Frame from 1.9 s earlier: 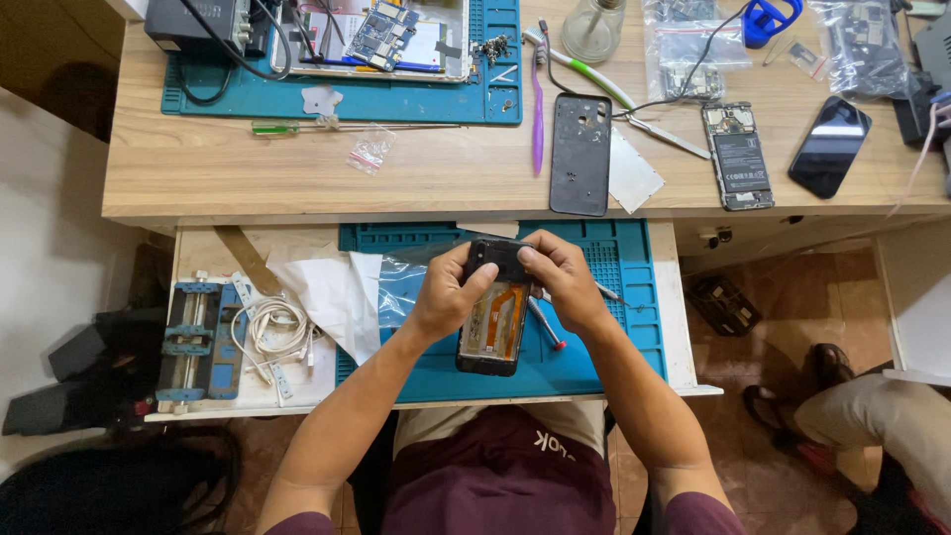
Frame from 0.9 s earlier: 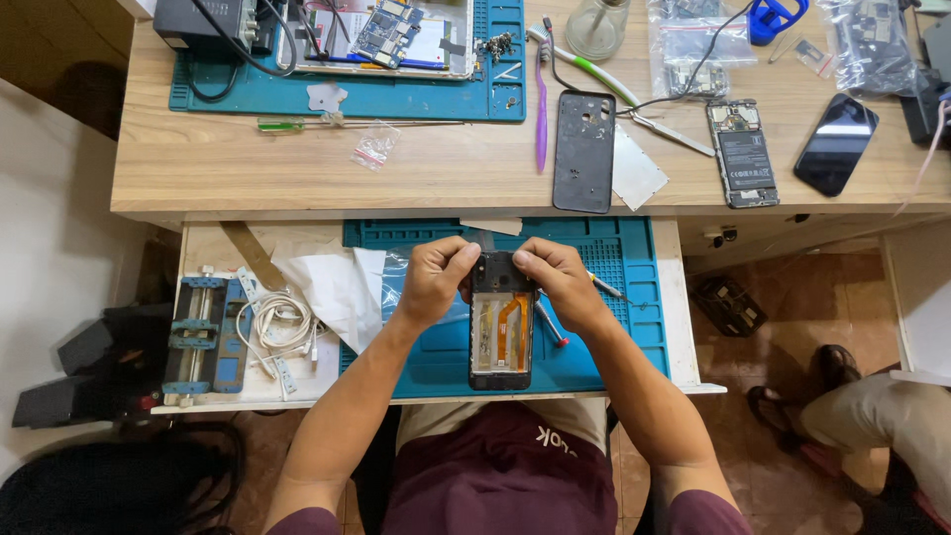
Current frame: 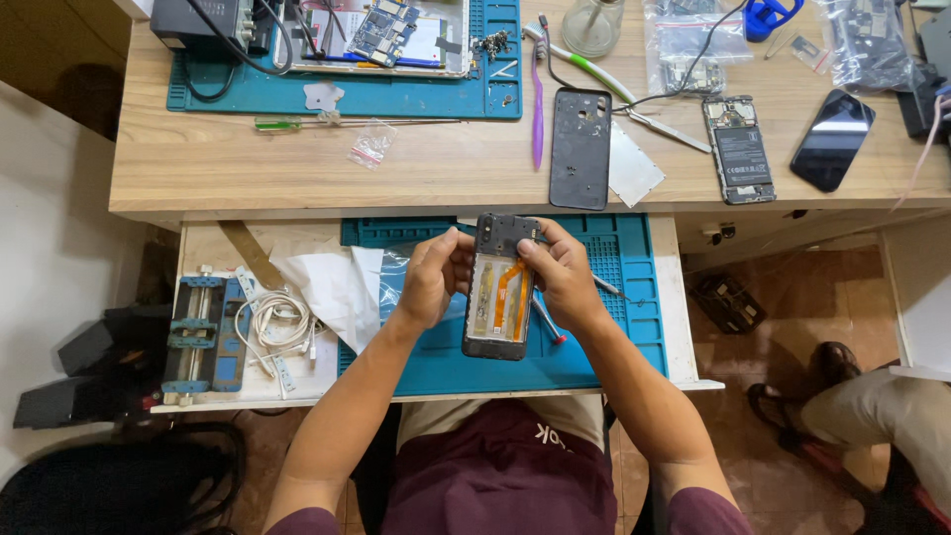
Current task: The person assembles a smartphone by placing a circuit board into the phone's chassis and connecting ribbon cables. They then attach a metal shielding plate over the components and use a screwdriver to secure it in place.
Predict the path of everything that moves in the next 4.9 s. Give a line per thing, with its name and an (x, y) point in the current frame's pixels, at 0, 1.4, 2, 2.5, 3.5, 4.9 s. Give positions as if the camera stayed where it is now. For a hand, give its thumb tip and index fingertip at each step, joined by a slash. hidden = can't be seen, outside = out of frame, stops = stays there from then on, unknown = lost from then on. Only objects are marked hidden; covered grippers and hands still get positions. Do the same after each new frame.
open smartphone chassis with orange ribbon cables: (501, 287) (468, 225) (477, 219) (462, 205) (465, 192) (469, 180)
precision screwdriver with red cap: (547, 320) (547, 320) (547, 320) (547, 320) (531, 302) (613, 203)
left hand: (454, 227)/(487, 249) (406, 204)/(410, 212) (404, 205)/(416, 209) (415, 206)/(413, 214) (413, 203)/(425, 217) (456, 230)/(467, 223)
right hand: (521, 242)/(511, 222) (496, 278)/(525, 197) (508, 264)/(536, 192) (521, 241)/(533, 199) (538, 322)/(540, 299) (626, 216)/(619, 203)

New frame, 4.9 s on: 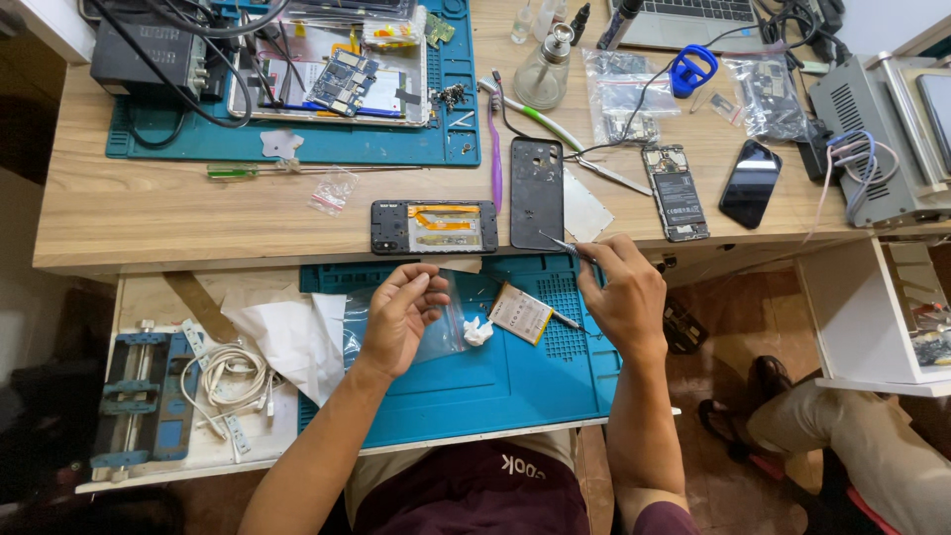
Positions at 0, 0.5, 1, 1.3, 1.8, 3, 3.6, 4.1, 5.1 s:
precision screwdriver with red cap: (572, 251) (500, 295) (469, 298) (469, 299) (469, 273) (389, 183) (384, 182) (370, 192) (372, 194)
left hand: (422, 277)/(432, 269) (443, 291)/(455, 275) (435, 281)/(441, 279) (438, 285)/(441, 280) (428, 280)/(432, 277) (426, 252)/(388, 212) stops
right hand: (583, 260)/(576, 248) (510, 295)/(495, 282) (491, 293)/(477, 283) (494, 295)/(478, 286) (486, 268)/(481, 247) (414, 188)/(408, 160) (407, 191)/(400, 164) (382, 186)/(410, 178) (386, 187)/(414, 177)

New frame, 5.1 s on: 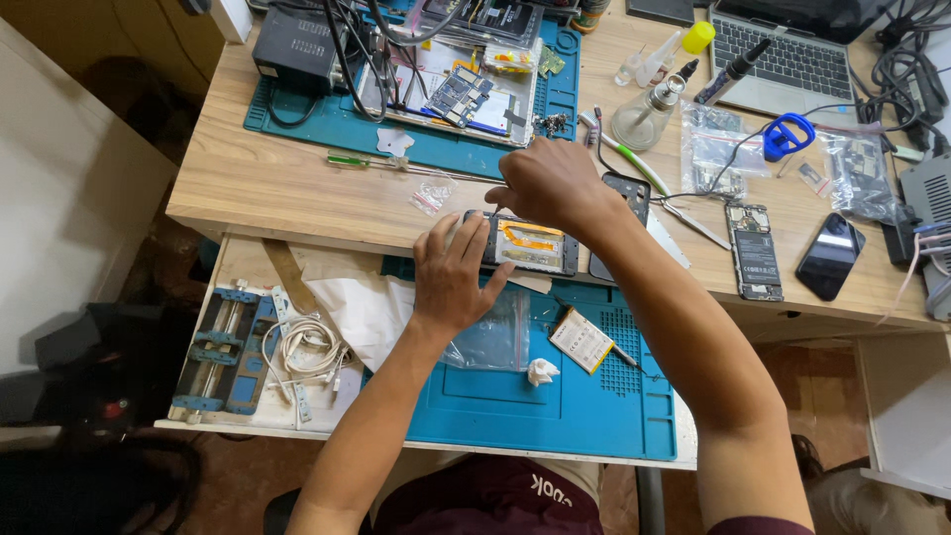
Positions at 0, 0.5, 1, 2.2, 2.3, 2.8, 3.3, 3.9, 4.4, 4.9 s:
precision screwdriver with red cap: (501, 205) (499, 207) (504, 207) (669, 278) (666, 279) (660, 274) (665, 275) (589, 299) (574, 301) (568, 299)
left hand: (510, 264)/(487, 225) (510, 265)/(488, 225) (513, 269)/(487, 224) (511, 262)/(486, 226) (511, 262)/(486, 224) (512, 261)/(486, 224) (510, 261)/(485, 222) (523, 294)/(532, 277) (520, 287)/(523, 282) (517, 289)/(521, 283)
right hand: (495, 200)/(524, 195) (498, 202)/(518, 193) (503, 201)/(515, 191) (660, 275)/(669, 270) (656, 277)/(664, 273) (654, 276)/(661, 271) (657, 275)/(666, 270) (592, 305)/(597, 292) (579, 307)/(581, 293) (570, 303)/(575, 292)

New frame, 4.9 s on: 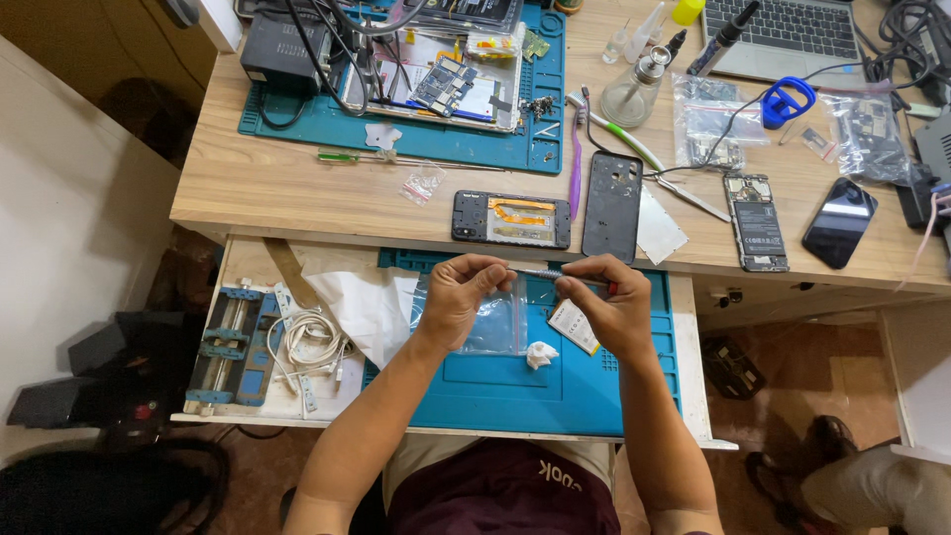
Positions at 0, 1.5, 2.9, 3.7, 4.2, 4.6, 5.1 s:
precision screwdriver with red cap: (556, 275) (510, 224) (490, 214) (484, 222) stops
left hand: (505, 268)/(510, 263) (486, 250)/(478, 231) (483, 243)/(478, 229) stops
right hand: (558, 280)/(562, 268) (514, 229)/(513, 224) (490, 217)/(492, 202) (487, 218)/(509, 209) (483, 227)/(503, 208) (489, 218)/(500, 200) (491, 220)/(501, 208)

